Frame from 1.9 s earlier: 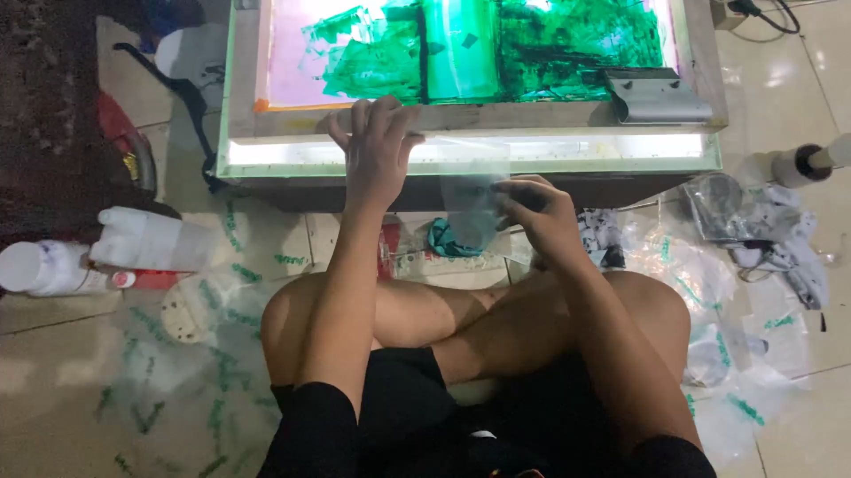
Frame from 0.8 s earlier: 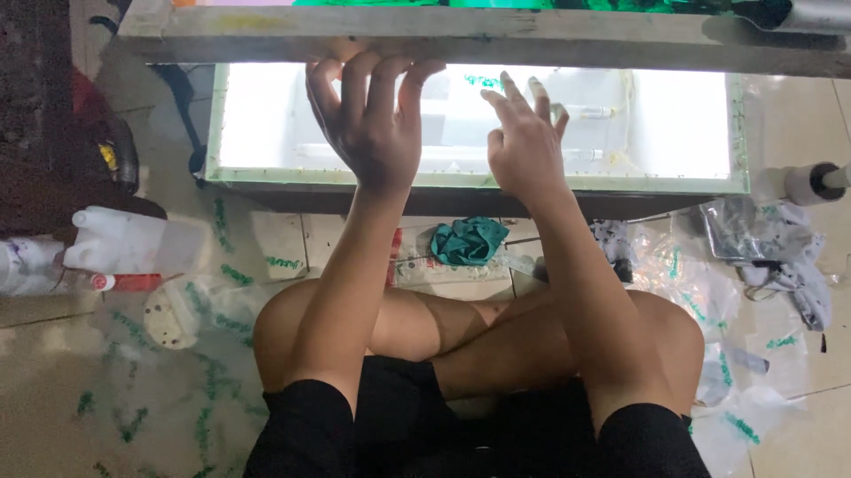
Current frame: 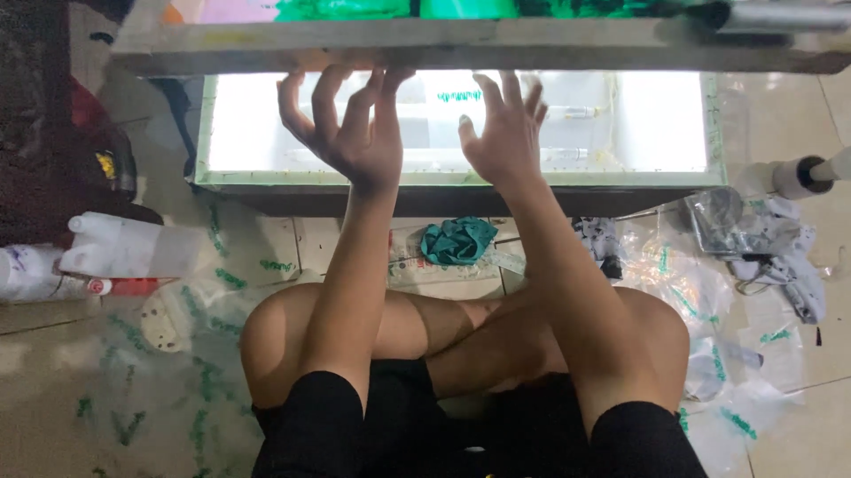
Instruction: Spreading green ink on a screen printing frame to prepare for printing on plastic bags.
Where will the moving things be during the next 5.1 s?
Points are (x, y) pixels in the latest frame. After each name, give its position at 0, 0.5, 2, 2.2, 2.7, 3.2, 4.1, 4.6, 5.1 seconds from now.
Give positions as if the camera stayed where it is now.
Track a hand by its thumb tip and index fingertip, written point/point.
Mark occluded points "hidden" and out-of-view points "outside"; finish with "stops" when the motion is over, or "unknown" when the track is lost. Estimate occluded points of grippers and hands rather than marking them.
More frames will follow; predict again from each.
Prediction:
wooden screen printing frame with green ink: (479, 16) (455, 6) (478, 9) (478, 10) (477, 30) (476, 41) (462, 26) stops
metal-handled squeegee: (778, 19) (778, 19) (778, 19) (778, 19) (778, 19) (778, 19) (653, 110) (620, 40) outside
left hand: (394, 62)/(379, 81) (390, 49)/(378, 68) (401, 63)/(380, 89) (402, 68)/(380, 90) (405, 98)/(370, 78) (407, 144)/(391, 122) (392, 122)/(391, 130) (392, 123)/(389, 128) (388, 121)/(384, 122)
right hand: (466, 119)/(475, 82) (438, 77)/(474, 77) (469, 117)/(500, 76) (468, 115)/(499, 68) (555, 128)/(552, 121) (594, 182)/(598, 182) (618, 143)/(637, 91) (620, 53)/(643, 44) outside

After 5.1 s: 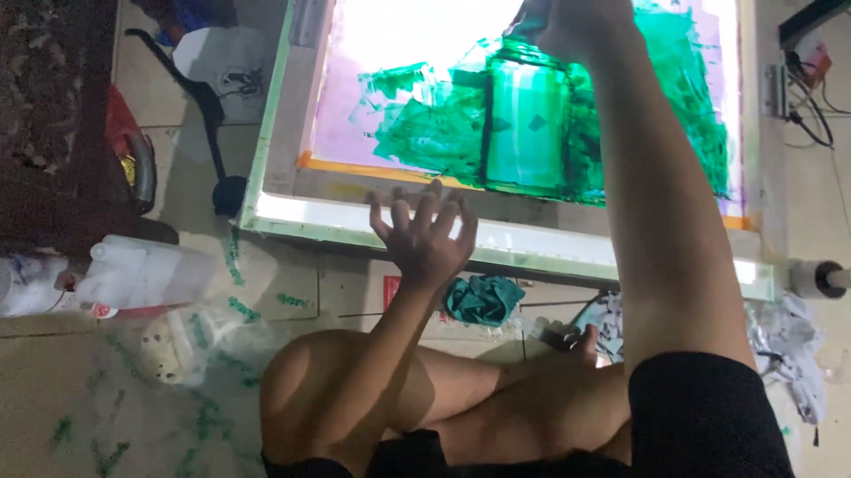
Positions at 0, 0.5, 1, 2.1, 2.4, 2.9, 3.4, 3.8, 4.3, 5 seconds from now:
metal-handled squeegee: (535, 23) (523, 68) (514, 54) (509, 220) (491, 200) (493, 184) (515, 67) (540, 69) (513, 218) (495, 183)
left hand: (461, 200)/(455, 199) (465, 206)/(458, 214) (460, 204)/(453, 213) (457, 206)/(451, 210) (457, 201)/(450, 213) (458, 200)/(453, 212) (452, 194)/(453, 207) (462, 198)/(456, 215) stops
right hand: (531, 36)/(550, 4) (532, 82)/(527, 57) (526, 61)/(516, 43) (554, 165)/(548, 170) (541, 175)/(533, 167) (542, 175)/(533, 167) (527, 68)/(535, 68) (570, 71)/(571, 74) (534, 195)/(523, 174) (535, 187)/(521, 166)

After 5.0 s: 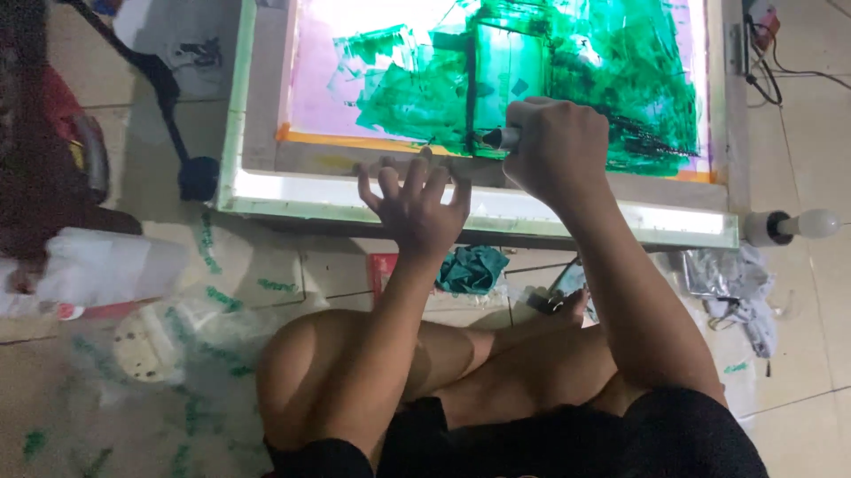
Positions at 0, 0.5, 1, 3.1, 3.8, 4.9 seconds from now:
metal-handled squeegee: (508, 138) (511, 50) (511, 11) hidden (657, 162) (605, 109)
right hand: (522, 151)/(508, 130) (527, 48)/(531, 52) (538, 20)/outside unknown

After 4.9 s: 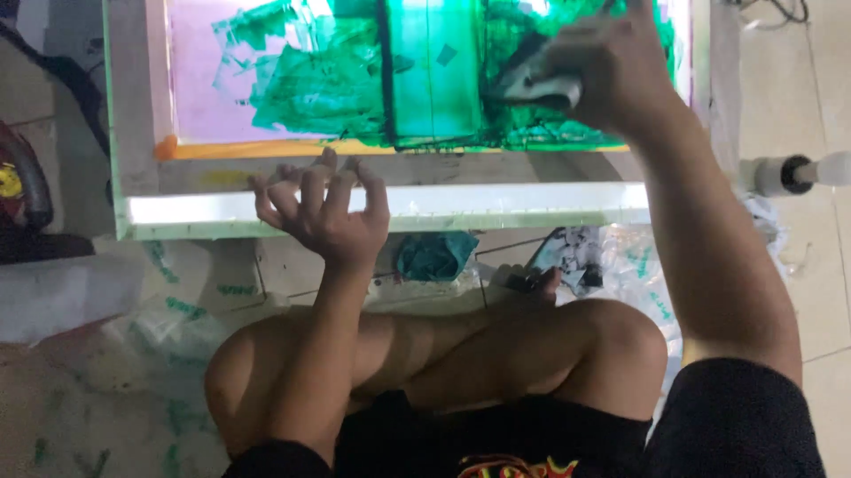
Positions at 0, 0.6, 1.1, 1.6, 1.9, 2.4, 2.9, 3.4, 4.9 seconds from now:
metal-handled squeegee: (543, 80) (599, 93) (618, 96) (538, 75) (648, 87) (636, 93) (678, 113) (626, 60) (540, 76)
right hand: (528, 82)/(535, 83) (591, 100)/(591, 106) (595, 108)/(607, 105) (541, 91)/(541, 85) (634, 104)/(640, 96) (624, 96)/(631, 94) (661, 125)/(675, 119) (612, 77)/(626, 61) (528, 95)/(536, 79)

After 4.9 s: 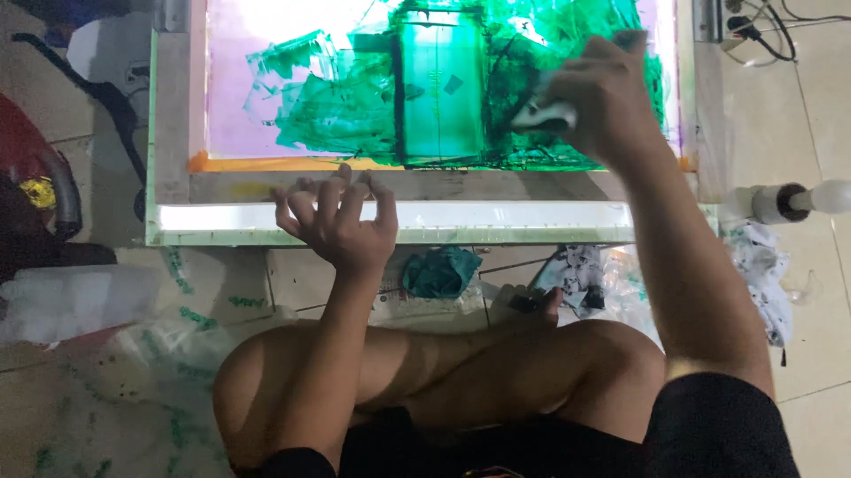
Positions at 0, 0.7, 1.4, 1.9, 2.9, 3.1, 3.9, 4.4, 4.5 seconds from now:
metal-handled squeegee: (545, 106) (548, 137) (544, 138) (479, 67) (456, 72) (453, 160) (469, 83) (439, 80) (440, 43)
right hand: (534, 122)/(541, 108) (541, 131)/(546, 134) (535, 136)/(531, 126) (497, 63)/(490, 70) (476, 65)/(475, 75) (467, 152)/(466, 155) (500, 79)/(491, 84) (448, 68)/(460, 78) (446, 33)/(459, 37)

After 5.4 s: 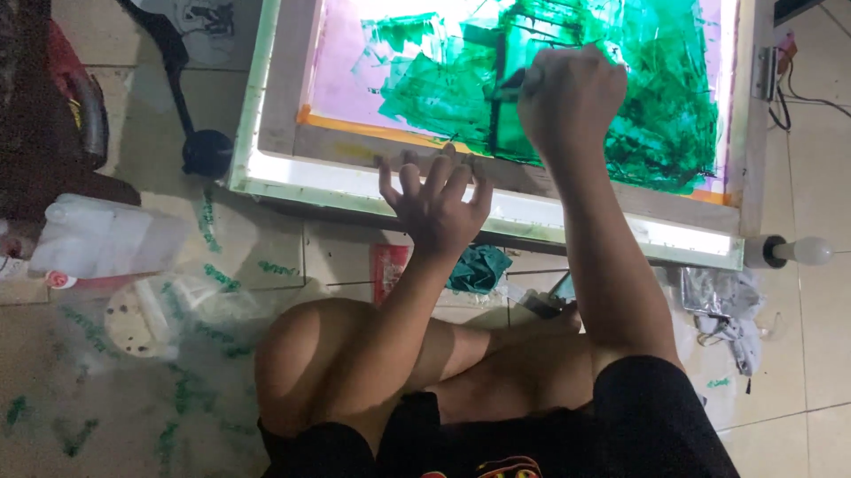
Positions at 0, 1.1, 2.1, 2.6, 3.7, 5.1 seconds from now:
metal-handled squeegee: (516, 88) (543, 71) (548, 66) (578, 102) (570, 111) (657, 164)
right hand: (542, 69)/(540, 85) (567, 71)/(561, 76) (571, 61)/(567, 67) (591, 106)/(585, 100) (593, 118)/(572, 108) (642, 165)/(646, 162)

